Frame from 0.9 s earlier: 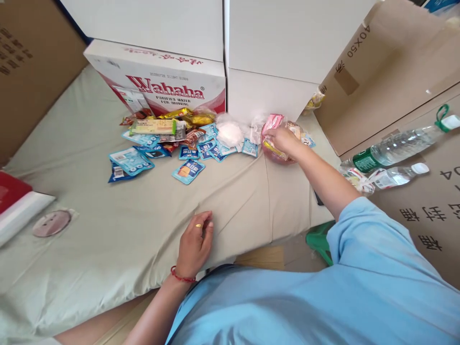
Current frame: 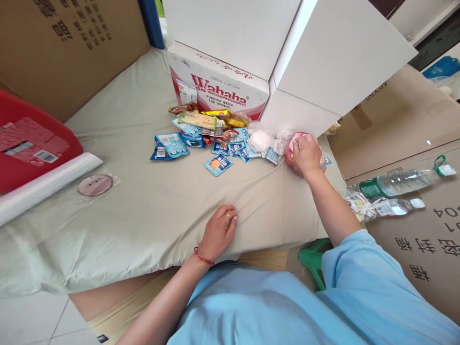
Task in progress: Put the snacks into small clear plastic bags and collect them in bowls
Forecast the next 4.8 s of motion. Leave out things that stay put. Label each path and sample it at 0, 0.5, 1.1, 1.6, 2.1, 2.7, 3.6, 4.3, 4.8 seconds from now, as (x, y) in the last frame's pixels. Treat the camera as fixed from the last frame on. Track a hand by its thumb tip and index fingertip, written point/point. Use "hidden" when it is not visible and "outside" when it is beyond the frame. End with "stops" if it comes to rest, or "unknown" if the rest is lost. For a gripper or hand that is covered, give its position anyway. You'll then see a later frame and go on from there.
clear plastic wrap sheet: (282, 142) (281, 143) (253, 216) (251, 215) (242, 218) (239, 218) (239, 219) (251, 207) (243, 204)
left hand: (235, 217)/(240, 217) (235, 217)/(239, 222) (249, 226)/(245, 212) (244, 223)/(242, 221) (232, 215)/(229, 220) (198, 218)/(202, 230) (221, 222)/(216, 223) (237, 217)/(228, 222) (226, 214)/(222, 215)
right hand: (294, 143)/(293, 144) (276, 156)/(275, 155) (261, 212)/(264, 210) (255, 209)/(254, 206) (250, 221)/(250, 214) (251, 206)/(253, 208) (258, 199)/(258, 202) (272, 202)/(270, 204) (263, 202)/(264, 203)

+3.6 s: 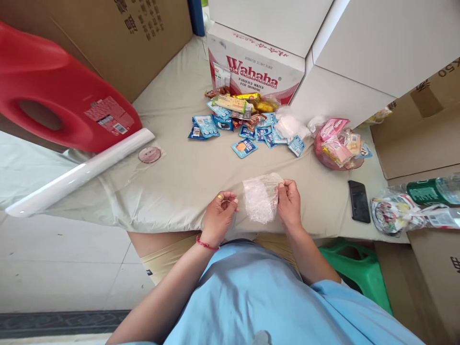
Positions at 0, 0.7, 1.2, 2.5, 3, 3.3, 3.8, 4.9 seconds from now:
clear plastic wrap sheet: (259, 198) (271, 188) (264, 184) (259, 188) (258, 203) (264, 207) (254, 204) (242, 200)
left hand: (242, 198)/(238, 199) (257, 194)/(249, 198) (248, 190)/(244, 191) (253, 204)/(253, 208) (235, 194)/(233, 193) (252, 198)/(242, 190) (240, 202)/(232, 191) (209, 181)/(205, 188)
right hand: (279, 182)/(280, 186) (294, 187)/(291, 189) (284, 185)/(286, 187) (290, 189)/(294, 175) (278, 190)/(277, 193) (282, 192)/(279, 193) (281, 199)/(281, 199) (274, 184)/(276, 189)

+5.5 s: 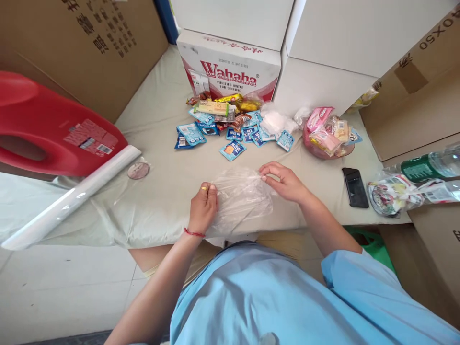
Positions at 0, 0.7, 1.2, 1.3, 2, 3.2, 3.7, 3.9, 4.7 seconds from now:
clear plastic wrap sheet: (243, 196) (243, 194) (239, 188) (240, 188) (243, 191) (244, 194) (239, 190) (240, 194) (233, 200)
green-edged cracker packet: (212, 108) (212, 108) (212, 108) (212, 108) (212, 108) (212, 108) (212, 108) (212, 108) (230, 183)
left hand: (215, 184)/(214, 196) (226, 211)/(232, 193) (217, 201)/(218, 183) (218, 201)/(216, 181) (218, 200)/(215, 180) (212, 172)/(214, 158) (213, 181)/(216, 169) (217, 185)/(216, 169) (211, 183)/(215, 169)
right hand: (258, 179)/(259, 180) (251, 156)/(252, 158) (268, 146)/(269, 162) (259, 175)/(266, 188) (272, 169)/(274, 174) (212, 220)/(207, 204) (218, 197)/(216, 198) (224, 132)/(224, 134) (237, 190)/(233, 174)

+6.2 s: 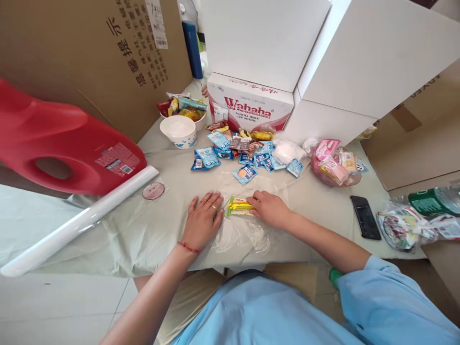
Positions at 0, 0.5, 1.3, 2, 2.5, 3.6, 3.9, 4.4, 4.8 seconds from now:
clear plastic wrap sheet: (246, 223) (247, 223) (249, 206) (253, 204) (243, 207) (246, 207) (251, 204) (257, 206) (244, 202)
green-edged cracker packet: (243, 209) (243, 209) (243, 209) (255, 210) (243, 209) (246, 209) (250, 205) (254, 207) (242, 202)
yellow snack stick: (241, 205) (245, 207) (251, 206) (257, 205) (243, 205) (246, 206) (252, 204) stops
left hand: (221, 210)/(225, 199) (206, 239)/(224, 221) (220, 198)/(220, 201) (244, 214)/(252, 203) (220, 208)/(229, 204) (242, 206)/(242, 203) (250, 212)/(251, 207) (249, 223)/(257, 206) (250, 222)/(256, 207)
right hand: (251, 213)/(248, 203) (252, 216)/(249, 197) (275, 201)/(270, 201) (251, 184)/(253, 173) (254, 215)/(239, 209) (249, 218)/(242, 217) (256, 221)/(249, 221) (278, 205)/(276, 205) (252, 199)/(250, 202)

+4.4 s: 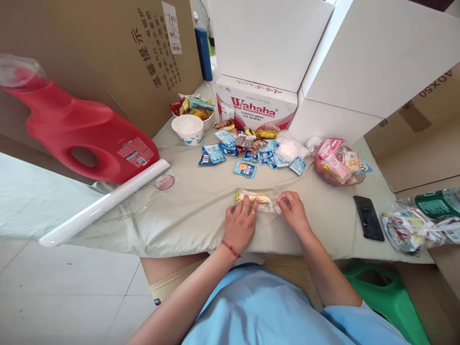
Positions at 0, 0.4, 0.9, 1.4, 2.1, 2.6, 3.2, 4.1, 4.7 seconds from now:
clear plastic wrap sheet: (259, 200) (245, 196) (236, 197) (245, 202) (244, 201) (243, 199) (251, 196) hidden hidden
green-edged cracker packet: (255, 201) (243, 196) (234, 197) (245, 204) (241, 202) (239, 201) (252, 196) hidden hidden
yellow snack stick: (255, 197) (252, 198) (248, 200) (244, 201) hidden hidden hidden hidden hidden
left hand: (250, 215)/(258, 199) (251, 215)/(257, 201) (239, 226)/(242, 212) (219, 220)/(222, 210) (240, 213)/(244, 204) (247, 217)/(250, 200) (250, 198)/(253, 193) (236, 218)/(236, 215) (243, 223)/(245, 219)
right hand: (278, 199)/(277, 200) (253, 193)/(252, 195) (243, 209)/(241, 194) (260, 192)/(249, 192) (247, 212)/(237, 204) (253, 211)/(247, 193) (269, 199)/(264, 189) unknown

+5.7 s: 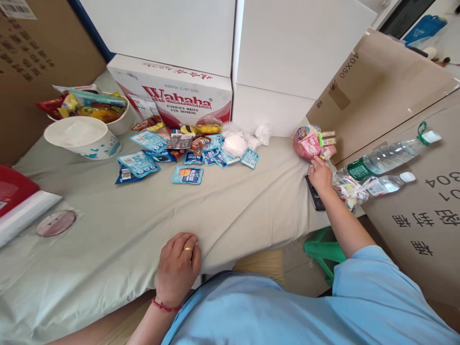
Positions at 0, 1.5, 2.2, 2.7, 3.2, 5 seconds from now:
pink bowl of snacks: (313, 145) (310, 120) stops
white paper bowl with blue print: (83, 138) (85, 142) (222, 215) (223, 223) (234, 223) hidden
crumpled wad of clear plastic: hidden hidden (221, 218) (231, 209) (237, 226) (245, 131)
left hand: (196, 244)/(201, 239) (110, 158)/(99, 149) (212, 237)/(221, 230) (203, 241)/(211, 224) (218, 242)/(226, 242) (182, 248)/(188, 230)
right hand: (313, 166)/(310, 161) (278, 186)/(277, 181) (219, 213)/(215, 212) (227, 219)/(228, 218) (233, 232)/(227, 229) (330, 113)/(328, 116)

